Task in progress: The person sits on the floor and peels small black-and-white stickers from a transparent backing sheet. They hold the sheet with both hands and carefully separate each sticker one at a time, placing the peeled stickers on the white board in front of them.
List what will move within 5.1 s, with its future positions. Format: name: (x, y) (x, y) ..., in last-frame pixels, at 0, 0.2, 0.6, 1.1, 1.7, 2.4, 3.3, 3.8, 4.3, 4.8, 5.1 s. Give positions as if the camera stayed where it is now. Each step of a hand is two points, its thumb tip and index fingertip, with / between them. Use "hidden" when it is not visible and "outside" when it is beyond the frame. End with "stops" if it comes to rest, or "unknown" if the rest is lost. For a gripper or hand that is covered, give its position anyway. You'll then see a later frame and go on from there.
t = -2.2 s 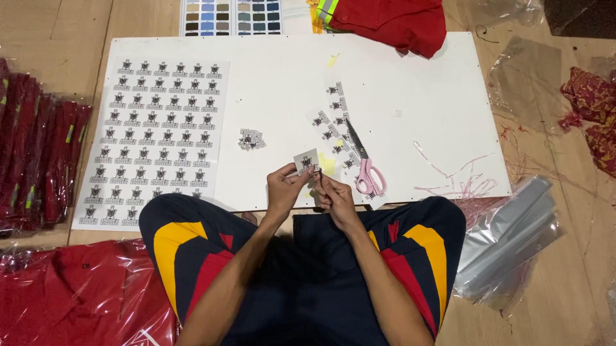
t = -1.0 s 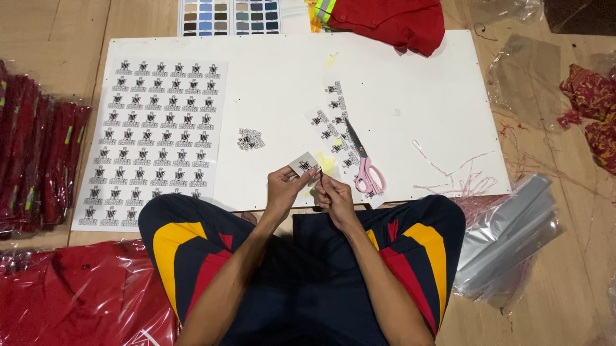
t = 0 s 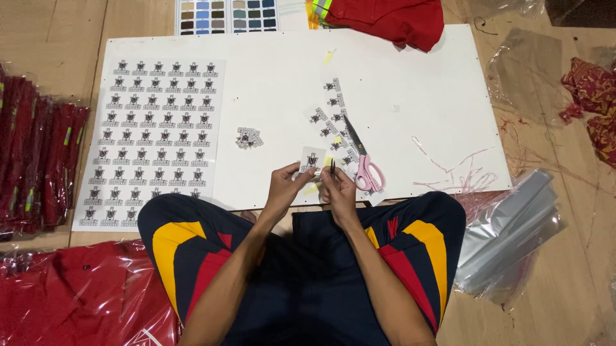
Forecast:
small black and red thread snips: (333, 168) (332, 169) (337, 170) (344, 169) (315, 173) (316, 173) (317, 174) (316, 174) (316, 173) (314, 176) (314, 177)
left hand: (313, 171)/(313, 166) (311, 166)/(312, 163) (309, 168)/(303, 154) (317, 174)/(309, 161) (306, 165)/(300, 159) (308, 167)/(303, 161) stops
right hand: (323, 172)/(321, 170) (322, 173)/(320, 172) (323, 173)/(322, 168) (329, 171)/(330, 171) (316, 179)/(307, 174) stops

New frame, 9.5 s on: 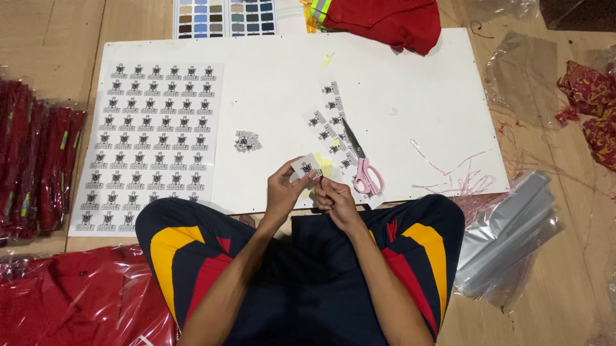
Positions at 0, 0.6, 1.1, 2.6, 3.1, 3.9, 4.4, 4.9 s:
left hand: (315, 175)/(308, 159) (310, 175)/(307, 168) (310, 175)/(308, 169) (304, 172)/(295, 158) (313, 176)/(301, 157) (310, 172)/(303, 166) stops

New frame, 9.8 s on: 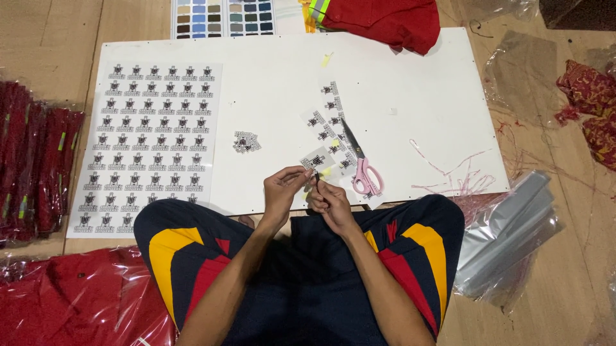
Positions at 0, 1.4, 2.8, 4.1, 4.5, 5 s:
small translucent logo sticker piece: (318, 161) (311, 162) (312, 165) (311, 169) (312, 172) (313, 176)
left hand: (310, 172)/(306, 168) (307, 170)/(301, 163) (311, 175)/(305, 170) (311, 181)/(308, 181) (314, 183)/(311, 183) (316, 185)/(312, 185)
right hand: (319, 182)/(310, 184) (319, 182)/(309, 182) (322, 181)/(313, 178) (322, 183)/(315, 172) (323, 182)/(316, 175) (324, 182)/(319, 182)

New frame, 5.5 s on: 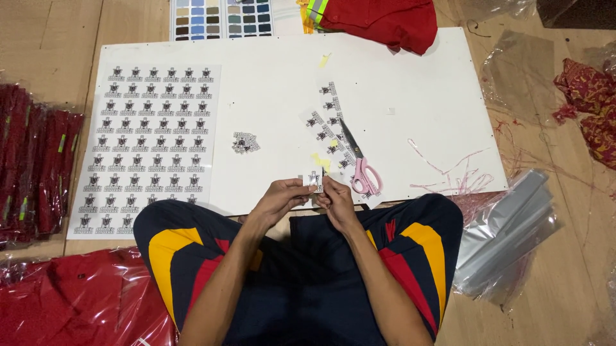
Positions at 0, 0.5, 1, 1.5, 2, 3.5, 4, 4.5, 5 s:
small translucent logo sticker piece: (313, 180) (306, 171) (314, 172) (320, 169) (321, 168) (315, 163) stops
small black and red thread snips: (323, 176) (325, 174) (334, 172) (338, 171) (337, 173) (311, 178) stops
left hand: (315, 189)/(310, 188) (307, 180)/(304, 176) (310, 182)/(306, 172) (312, 181)/(306, 168) (311, 177)/(308, 170) (306, 171)/(302, 164) stops
right hand: (324, 182)/(320, 181) (327, 172)/(315, 168) (320, 176)/(322, 180) (325, 173)/(329, 179) (324, 175)/(328, 180) (314, 180)/(307, 187) stops

